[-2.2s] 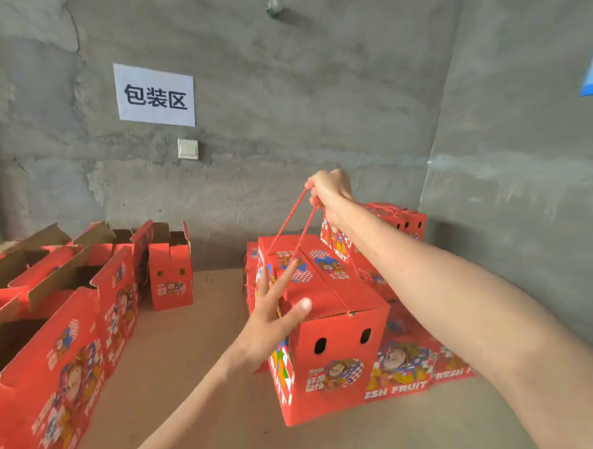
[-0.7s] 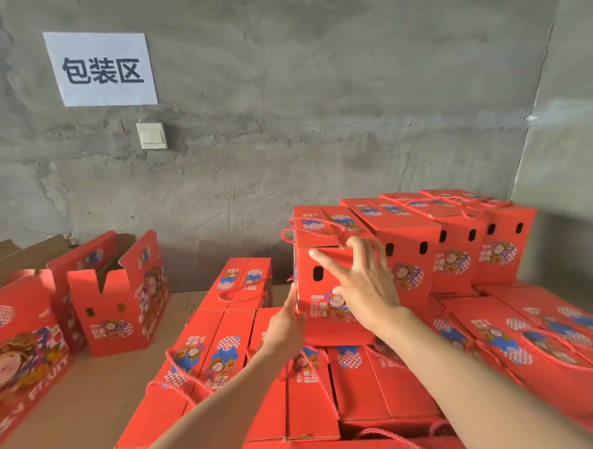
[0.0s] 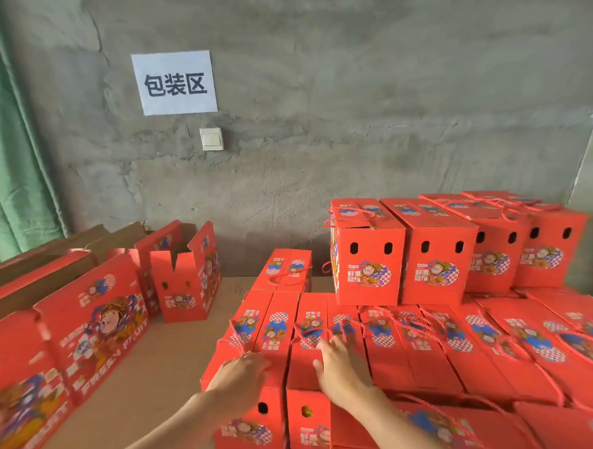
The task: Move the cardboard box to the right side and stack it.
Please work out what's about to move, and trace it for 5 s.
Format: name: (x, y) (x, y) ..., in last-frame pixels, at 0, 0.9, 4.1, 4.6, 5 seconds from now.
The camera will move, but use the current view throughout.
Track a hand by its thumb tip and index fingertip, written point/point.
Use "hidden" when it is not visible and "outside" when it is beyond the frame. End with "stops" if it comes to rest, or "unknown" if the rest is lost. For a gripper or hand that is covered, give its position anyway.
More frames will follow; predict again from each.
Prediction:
left hand: (262, 367)/(272, 355) outside outside outside outside
right hand: (318, 355)/(321, 339) outside outside outside outside

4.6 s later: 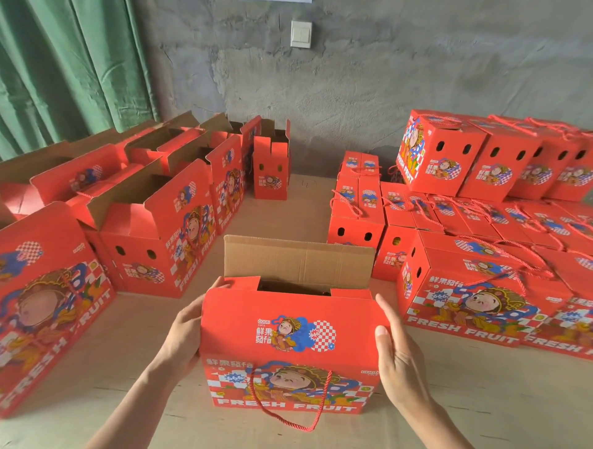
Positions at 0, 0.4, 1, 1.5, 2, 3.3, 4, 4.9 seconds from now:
red fruit gift box with rope handles: (292, 333) (293, 333) (294, 335) (294, 334) (294, 336) (293, 347) stops
left hand: (215, 313)/(231, 287) (226, 291)/(238, 289) (239, 303)/(241, 310) (239, 303)/(244, 309) (245, 307)/(241, 311) (257, 312)/(241, 290) (268, 307)/(273, 269) (269, 295)/(269, 265)
right hand: (376, 324)/(373, 297) (377, 324)/(367, 311) (351, 317)/(356, 320) (355, 309)/(351, 318) (358, 317)/(355, 320) (348, 311)/(341, 286) (348, 307)/(338, 283) (328, 324)/(317, 298)

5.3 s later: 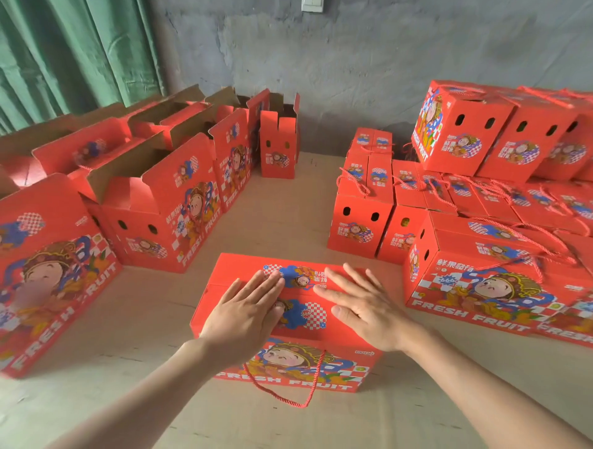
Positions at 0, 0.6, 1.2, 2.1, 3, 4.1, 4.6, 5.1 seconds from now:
red fruit gift box with rope handles: (289, 322) (274, 318) (301, 310) (318, 320) (324, 309) (312, 301) (322, 256) (367, 168)
left hand: (278, 299)/(280, 266) (329, 326)/(313, 287) (292, 279)/(273, 249) (312, 224)/(307, 244) (295, 289)/(276, 254) (286, 292)/(280, 268) (299, 270)/(267, 217) (361, 210)/(323, 130)
right hand: (331, 302)/(315, 280) (339, 275)/(328, 261) (340, 320)/(360, 303) (306, 259)/(289, 257) (303, 201)/(300, 202) (290, 221)/(290, 232) (279, 126)/(272, 133) (357, 31)/(351, 36)

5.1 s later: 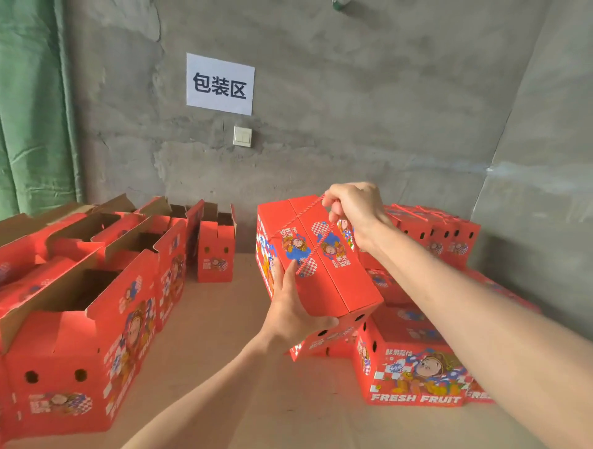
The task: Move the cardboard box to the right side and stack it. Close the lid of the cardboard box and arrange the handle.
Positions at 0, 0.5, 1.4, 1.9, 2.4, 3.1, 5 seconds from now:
red fruit gift box with rope handles: (315, 273) (334, 242) (327, 244) (326, 232) stops
red fruit gift box with rope handles: (79, 341) (79, 341) (79, 341) (79, 341) (79, 341) (79, 341) (225, 424)
left hand: (338, 320)/(294, 255) (343, 257)/(318, 224) (313, 260)/(312, 257) (311, 276)/(314, 253) (298, 285)/(299, 275) (26, 439)/(39, 416) (92, 369)/(108, 366)
right hand: (325, 200)/(325, 206) (351, 184)/(349, 194) (326, 236)/(327, 218) (333, 274)/(322, 252) (321, 271)/(312, 265) (119, 383)/(99, 372) (300, 374)/(285, 379)

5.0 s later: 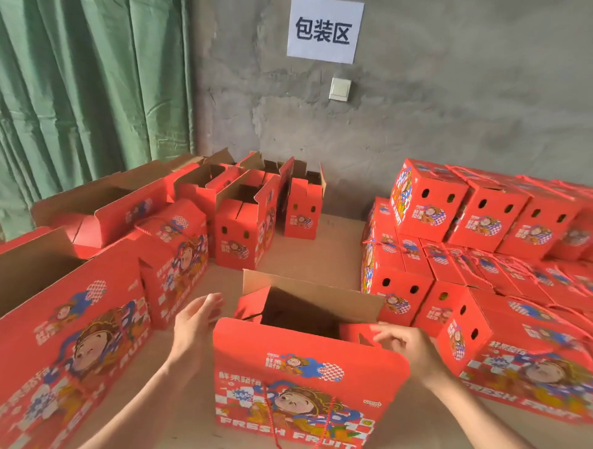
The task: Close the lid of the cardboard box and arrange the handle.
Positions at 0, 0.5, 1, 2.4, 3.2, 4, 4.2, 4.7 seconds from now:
red fruit gift box with rope handles: (306, 366) (315, 367) (324, 369) (332, 374) (328, 372) (328, 371) (327, 371) (333, 384)

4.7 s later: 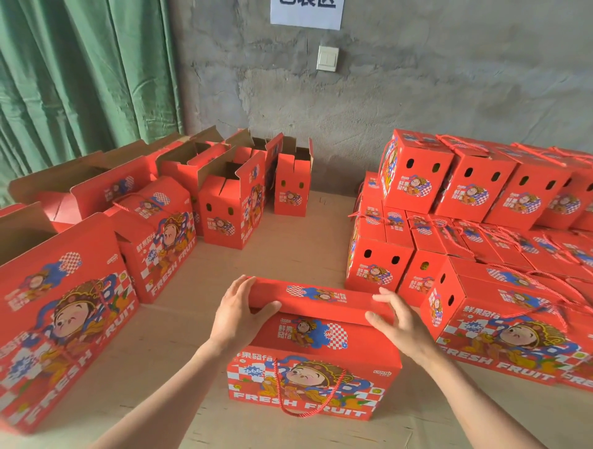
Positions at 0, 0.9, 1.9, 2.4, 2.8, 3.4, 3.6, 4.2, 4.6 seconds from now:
red fruit gift box with rope handles: (313, 350) (309, 349) (310, 349) (313, 348) (321, 335) (333, 350) (333, 350) (340, 366) (345, 338)
left hand: (278, 298)/(252, 272) (296, 308)/(289, 273) (289, 295)/(293, 269) (296, 321)/(284, 308) (325, 329)/(308, 295) (270, 310)/(277, 345) (289, 323)/(291, 346) (329, 255)/(325, 264) (306, 279)/(328, 273)
right hand: (365, 312)/(368, 296) (349, 314)/(339, 287) (340, 322)/(327, 300) (356, 320)/(341, 301) (363, 321)/(357, 296) (380, 326)/(378, 354) (370, 315)/(352, 328) (332, 253)/(324, 264) (353, 207)/(349, 211)

